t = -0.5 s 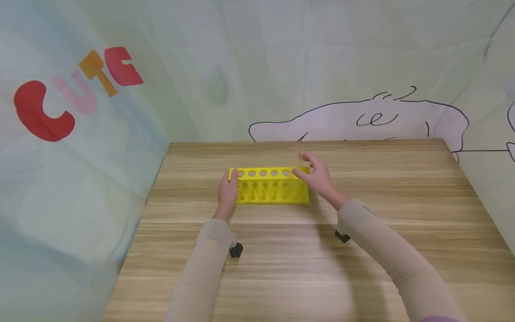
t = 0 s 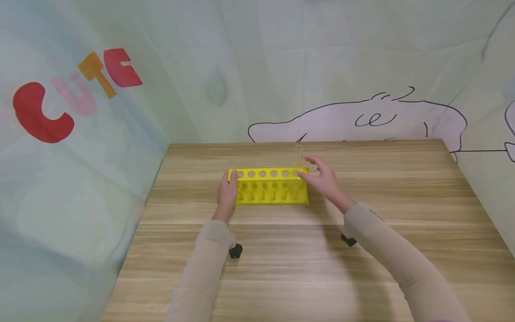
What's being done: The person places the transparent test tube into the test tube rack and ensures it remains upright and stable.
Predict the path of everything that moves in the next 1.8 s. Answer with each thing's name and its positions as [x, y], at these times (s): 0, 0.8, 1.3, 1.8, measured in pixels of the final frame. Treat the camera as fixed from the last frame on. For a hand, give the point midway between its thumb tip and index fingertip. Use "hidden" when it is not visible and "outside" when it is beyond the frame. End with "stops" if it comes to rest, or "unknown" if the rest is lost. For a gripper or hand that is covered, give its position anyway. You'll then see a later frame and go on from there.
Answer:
right hand: [291, 164] [305, 165] [313, 168] [318, 167]

